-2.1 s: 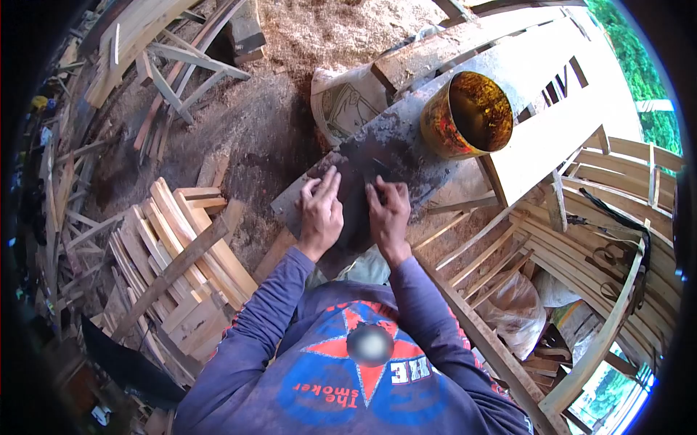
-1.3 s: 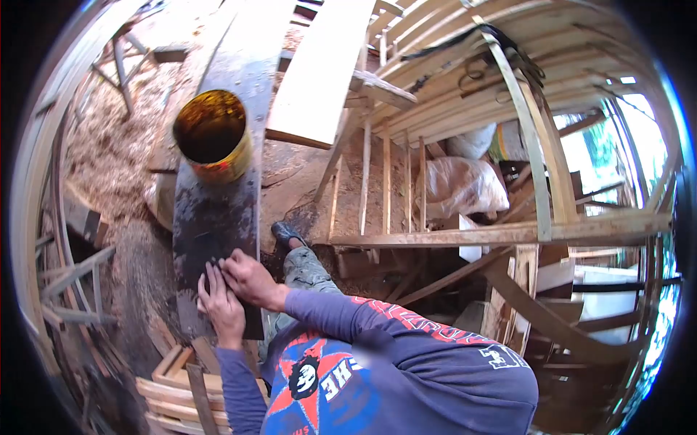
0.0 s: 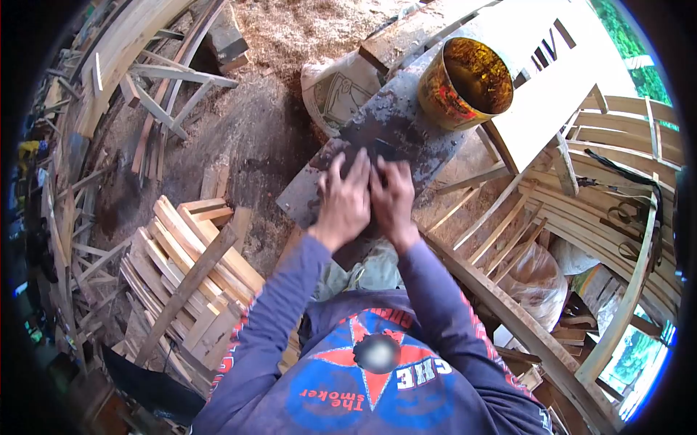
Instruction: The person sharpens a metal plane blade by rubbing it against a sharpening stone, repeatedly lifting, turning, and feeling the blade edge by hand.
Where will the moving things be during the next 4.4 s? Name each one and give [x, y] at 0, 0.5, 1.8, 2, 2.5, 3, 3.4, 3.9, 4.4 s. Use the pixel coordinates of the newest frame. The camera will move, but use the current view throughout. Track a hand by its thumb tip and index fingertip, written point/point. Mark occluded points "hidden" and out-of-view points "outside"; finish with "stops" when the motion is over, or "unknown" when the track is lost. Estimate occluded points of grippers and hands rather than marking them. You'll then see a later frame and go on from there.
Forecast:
metal plane blade: [371, 165] [372, 156] [377, 150] [379, 157] [379, 177] [372, 139] [395, 169] [409, 202] [412, 207]
left hand: [363, 190]/[367, 161] [362, 181]/[366, 156] [368, 182]/[371, 154] [371, 185]/[373, 157] [370, 201]/[374, 174] [364, 158]/[365, 130] [378, 155]/[387, 135] [392, 183]/[396, 166] [392, 189]/[397, 167]
right hand: [375, 171]/[379, 163] [373, 164]/[378, 158] [378, 163]/[384, 156] [380, 168]/[384, 161] [379, 185]/[384, 175] [378, 143]/[384, 132] [405, 162]/[388, 161] [407, 218]/[389, 224] [423, 214]/[404, 229]

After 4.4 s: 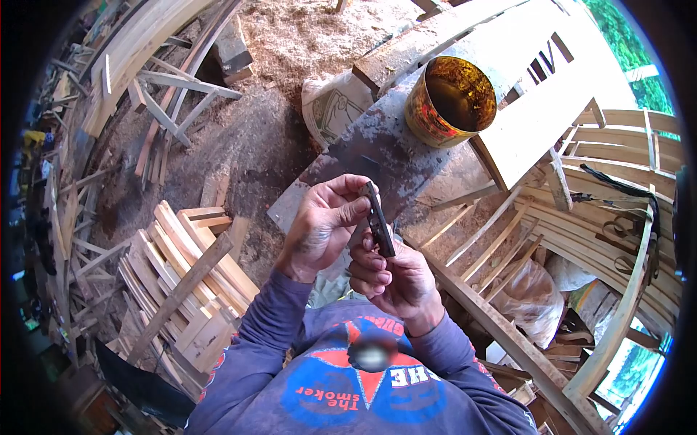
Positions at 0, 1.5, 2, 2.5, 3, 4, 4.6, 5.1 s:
metal plane blade: [379, 220] [358, 184] [356, 185] [358, 189] [358, 190] [358, 199] stops
left hand: [361, 204]/[368, 183] [352, 192]/[336, 177] [351, 195]/[338, 181] [353, 199]/[342, 184] [350, 200]/[344, 165] [352, 224]/[356, 196] [356, 229]/[357, 200] [356, 229]/[356, 204]
right hand: [390, 227]/[370, 240] [361, 193]/[367, 191] [361, 195]/[366, 195] [362, 202]/[366, 199] [361, 205]/[366, 203] [362, 211]/[361, 193] [361, 219]/[362, 200] [364, 219]/[363, 200]

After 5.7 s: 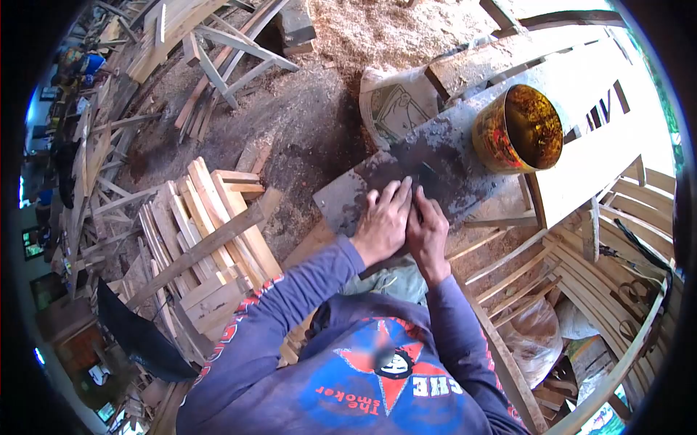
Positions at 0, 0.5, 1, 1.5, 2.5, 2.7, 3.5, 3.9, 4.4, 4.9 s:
metal plane blade: [415, 190] [415, 187] [411, 203] [463, 161] [587, 183] [592, 190] [590, 218] [589, 218] [587, 224] [578, 221]
left hand: [403, 216]/[410, 192] [405, 212]/[413, 184] [397, 229]/[408, 201] [443, 139]/[447, 106] [595, 205]/[605, 190] [597, 216]/[609, 203] [595, 250]/[611, 253] [589, 248]/[598, 251] [589, 258]/[600, 265] [582, 254]/[590, 251]
right hand: [413, 206]/[418, 187] [414, 204]/[421, 183] [412, 220]/[416, 199] [483, 182]/[453, 155] [594, 178]/[573, 148] [596, 179]/[579, 149] [590, 184]/[570, 157] [596, 204]/[573, 159] [592, 202]/[569, 158] [582, 196]/[574, 183]

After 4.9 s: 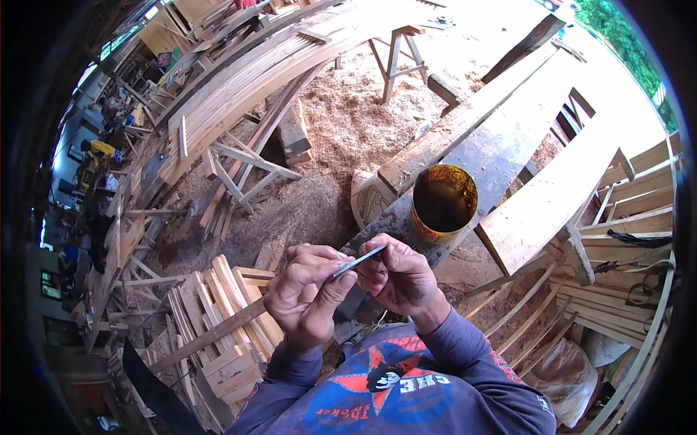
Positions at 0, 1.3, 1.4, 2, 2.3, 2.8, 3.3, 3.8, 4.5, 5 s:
metal plane blade: [358, 261] [363, 277] [371, 283] [367, 280] [366, 279] [364, 278] [364, 279] [362, 279] [361, 290] [357, 251]
left hand: [353, 276]/[336, 271] [356, 274]/[345, 257] [361, 281]/[352, 257] [288, 287]/[289, 279] [334, 279]/[334, 269] [355, 293]/[361, 274] [353, 296]/[360, 276] [352, 297]/[358, 277] [352, 309]/[357, 287] [349, 272]/[353, 247]
right hand: [392, 245]/[371, 240] [386, 256]/[353, 261] [387, 268]/[359, 261] [441, 199]/[442, 196] [370, 265]/[369, 248] [366, 281]/[368, 271] [365, 282]/[368, 270] [363, 283]/[365, 271] [361, 294]/[364, 282] [361, 255]/[362, 246]

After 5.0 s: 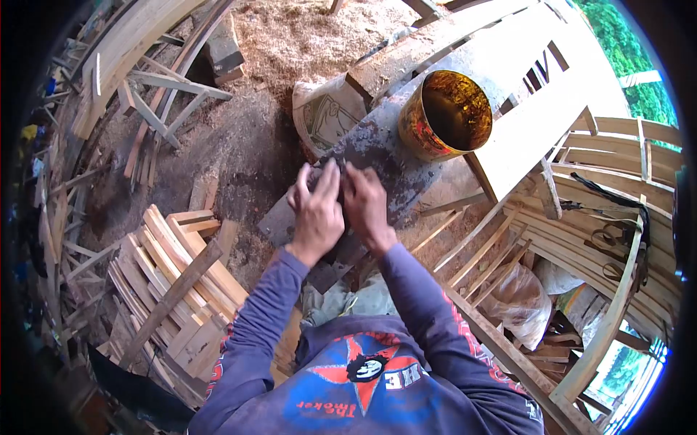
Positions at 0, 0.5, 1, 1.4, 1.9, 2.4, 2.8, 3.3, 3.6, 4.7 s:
metal plane blade: [341, 174] [383, 216] [391, 225] [390, 235] [392, 234] [397, 232] [397, 233] [401, 291] [397, 302] [376, 241]
left hand: [331, 203]/[335, 168] [358, 207]/[355, 171] [364, 239]/[343, 190] [364, 259]/[338, 210] [367, 266]/[360, 230] [384, 264]/[377, 242] [394, 269]/[387, 240] [394, 318]/[393, 235] [401, 323]/[401, 251] [366, 274]/[361, 225]
right hand: [346, 179]/[348, 166] [388, 205]/[362, 203] [434, 229]/[392, 213] [410, 229]/[392, 210] [410, 224]/[384, 197] [413, 224]/[385, 196] [408, 223]/[383, 201] [407, 267]/[393, 260] [401, 284]/[389, 281] [378, 257]/[374, 243]

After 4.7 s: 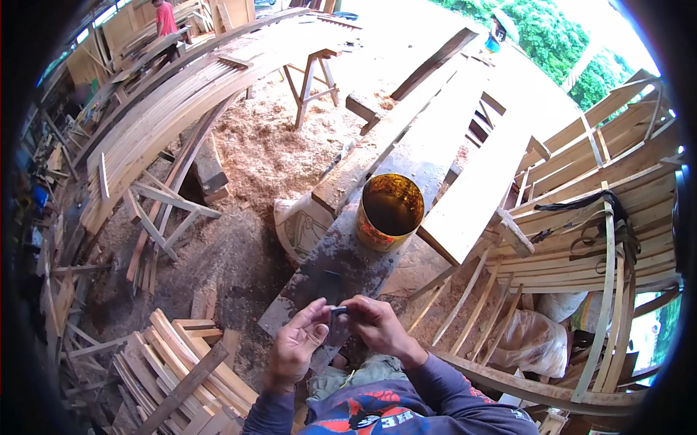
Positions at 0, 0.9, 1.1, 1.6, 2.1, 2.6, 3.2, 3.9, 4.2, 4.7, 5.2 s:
metal plane blade: [338, 311] [336, 306] [336, 306] [335, 306] [355, 292] [332, 294] [332, 284] [333, 281] [333, 279] [329, 273] [334, 280]
left hand: [332, 332]/[326, 303] [348, 335]/[324, 300] [349, 338]/[325, 302] [349, 342]/[325, 306] [319, 322]/[304, 298] [332, 316]/[328, 298] [328, 305]/[324, 281] [328, 303]/[321, 278] [329, 304]/[318, 277] [320, 293]/[311, 266] [329, 302]/[325, 281]

